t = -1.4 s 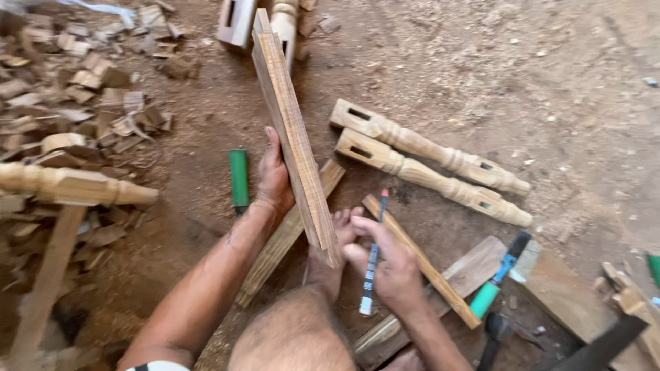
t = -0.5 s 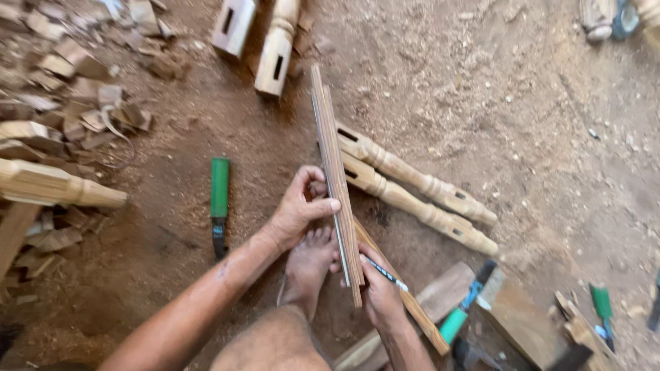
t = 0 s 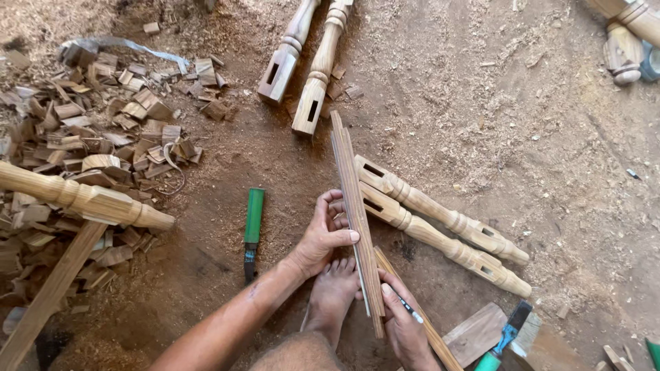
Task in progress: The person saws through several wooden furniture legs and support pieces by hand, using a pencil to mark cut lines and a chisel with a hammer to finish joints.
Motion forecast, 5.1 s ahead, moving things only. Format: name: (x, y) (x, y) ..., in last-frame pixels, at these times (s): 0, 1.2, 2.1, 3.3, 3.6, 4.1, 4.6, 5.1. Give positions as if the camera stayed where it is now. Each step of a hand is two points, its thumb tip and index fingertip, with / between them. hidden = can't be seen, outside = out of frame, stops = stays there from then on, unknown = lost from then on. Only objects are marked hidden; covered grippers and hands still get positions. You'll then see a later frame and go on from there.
pair of stacked wooden boards with tenon ends: (357, 222) (454, 151) (472, 162) (477, 161) (478, 161) (473, 157) (476, 155) (479, 155)
dark pencil with white end: (403, 303) (417, 237) (398, 226) (408, 254) (383, 249) (383, 246) stops
left hand: (356, 236)/(343, 192) (426, 198)/(430, 132) (437, 209)/(443, 150) (465, 202)/(483, 154) (468, 202)/(487, 148) (467, 196)/(484, 143) (467, 196)/(484, 141) (469, 197)/(485, 147)
right hand: (386, 284)/(372, 270) (396, 234)/(410, 215) (382, 210)/(384, 201) (401, 245)/(391, 226) (369, 231)/(364, 221) (366, 226)/(366, 218) stops

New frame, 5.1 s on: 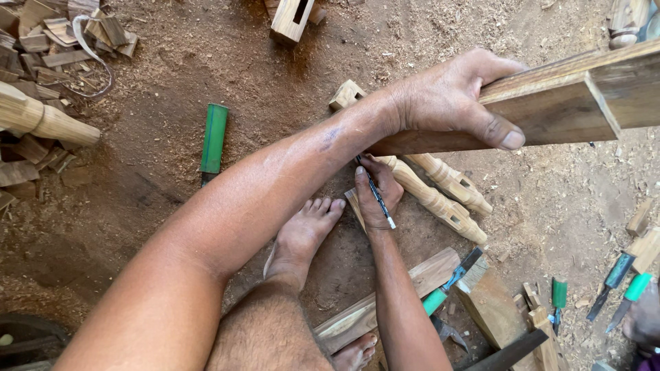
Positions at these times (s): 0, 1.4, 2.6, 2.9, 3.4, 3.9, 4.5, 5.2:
pair of stacked wooden boards with tenon ends: (536, 106) (535, 104) (538, 110) (556, 108) (475, 179) (576, 73) (557, 71) (550, 71)
dark pencil with white end: (375, 192) (380, 192) (405, 230) (413, 236) (548, 176) (589, 144) (546, 131) (435, 179)
left hand: (516, 151)/(539, 100) (517, 149)/(541, 96) (501, 149)/(527, 100) (531, 149)/(571, 89) (487, 92)/(466, 77) (439, 115)/(468, 83) (432, 113)/(440, 84) (439, 110)/(449, 85)
right hand: (359, 169)/(365, 159) (363, 168)/(367, 159) (401, 213)/(401, 204) (411, 220)/(410, 213) (473, 184)/(516, 182) (539, 113)/(568, 83) (493, 104)/(515, 87) (431, 167)/(424, 150)

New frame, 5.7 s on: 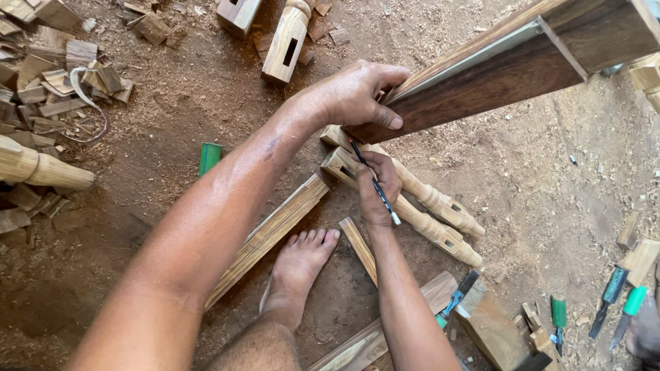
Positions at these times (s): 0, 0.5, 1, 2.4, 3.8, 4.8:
pair of stacked wooden boards with tenon ends: (490, 72) (490, 68) (488, 69) (488, 76) (421, 96) (383, 270)
dark pencil with white end: (375, 183) (365, 175) (366, 175) (367, 179) (405, 271) (405, 271)
thin wooden stick: (365, 260) (365, 260) (365, 260) (365, 260) (380, 272) (339, 274)
left hand: (402, 125)/(411, 93) (401, 124)/(410, 93) (401, 124)/(412, 92) (401, 129)/(409, 98) (389, 128)/(396, 107) (381, 256)/(391, 235)
right hand: (363, 166)/(364, 156) (353, 161)/(356, 150) (353, 160)/(356, 150) (354, 163)/(357, 153) (415, 340)/(423, 327) outside

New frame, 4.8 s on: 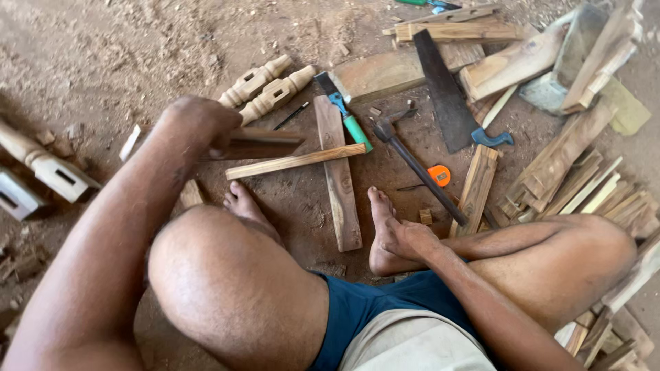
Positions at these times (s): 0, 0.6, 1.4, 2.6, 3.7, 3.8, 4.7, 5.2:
pair of stacked wooden boards with tenon ends: (247, 144) (232, 133) (235, 102) (226, 112) (207, 109) (208, 109) (209, 120) (210, 125)
thin wooden stick: (296, 162) (296, 162) (295, 172) (358, 140) stops
hand saw with blue handle: (449, 103) (449, 103) (449, 103) (449, 103) (449, 103) (449, 103) (459, 110) (353, 52)
left hand: (229, 145)/(219, 130) (195, 124)/(192, 98) (203, 71)/(197, 74) (166, 72)/(172, 69) (145, 71)/(124, 48) (145, 71)/(126, 49) unknown
right hand: (385, 243)/(387, 219) (437, 155)/(452, 144) (348, 164)/(339, 156) (462, 135)/(475, 112) (441, 114)/(456, 98) (442, 117)/(456, 102) (475, 138)/(471, 131) (404, 106)/(374, 128)

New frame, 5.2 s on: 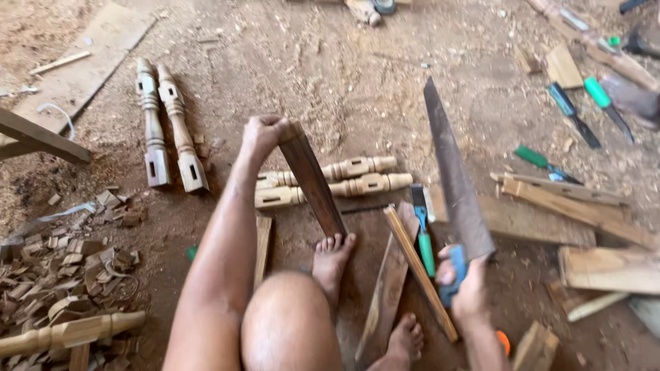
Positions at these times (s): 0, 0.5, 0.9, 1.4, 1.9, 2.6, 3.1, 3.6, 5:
pair of stacked wooden boards with tenon ends: (311, 180) (321, 179) (317, 178) (325, 177) (327, 180) (323, 176) stops
hand saw with blue handle: (459, 191) (339, 148) (328, 149) (326, 143) (322, 154) (307, 140) (295, 124) (294, 122) (309, 151)
left hand: (286, 121)/(284, 119) (288, 116)/(289, 122) (284, 115)/(286, 122) (294, 116)/(295, 122) stops
right hand: (486, 252)/(447, 254) (375, 230)/(369, 227) (366, 222)/(364, 220) (368, 212)/(364, 213) (365, 214)/(362, 214) (346, 192)/(351, 205) (337, 181)/(343, 191) (332, 173)/(340, 181) (349, 203)/(357, 216)

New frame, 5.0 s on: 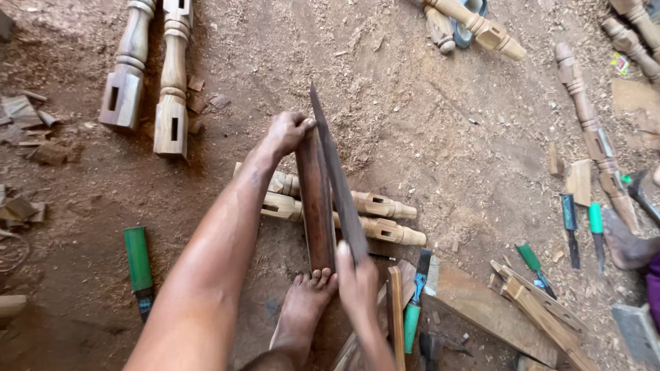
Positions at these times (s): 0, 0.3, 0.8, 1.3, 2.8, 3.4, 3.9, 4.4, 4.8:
pair of stacked wooden boards with tenon ends: (316, 198) (318, 199) (319, 201) (316, 197) (316, 199) (321, 172) (320, 191) (321, 185) (312, 188)
hand saw with blue handle: (340, 185) (344, 204) (349, 217) (347, 210) (348, 210) (404, 263) (366, 288) (357, 233) (360, 281)
left hand: (311, 124)/(312, 127) (311, 126)/(307, 125) (309, 127)/(304, 128) (310, 125)/(303, 124) (308, 127)/(303, 127) (342, 105)/(337, 101) (324, 135)/(331, 126) (329, 131)/(321, 131) (322, 124)/(313, 120)
right hand: (342, 244)/(340, 257) (345, 263)/(344, 269) (351, 274)/(353, 271) (349, 271)/(351, 270) (355, 279)/(360, 273) outside outside/(387, 343) (353, 310)/(354, 293) (360, 365)/(356, 338)

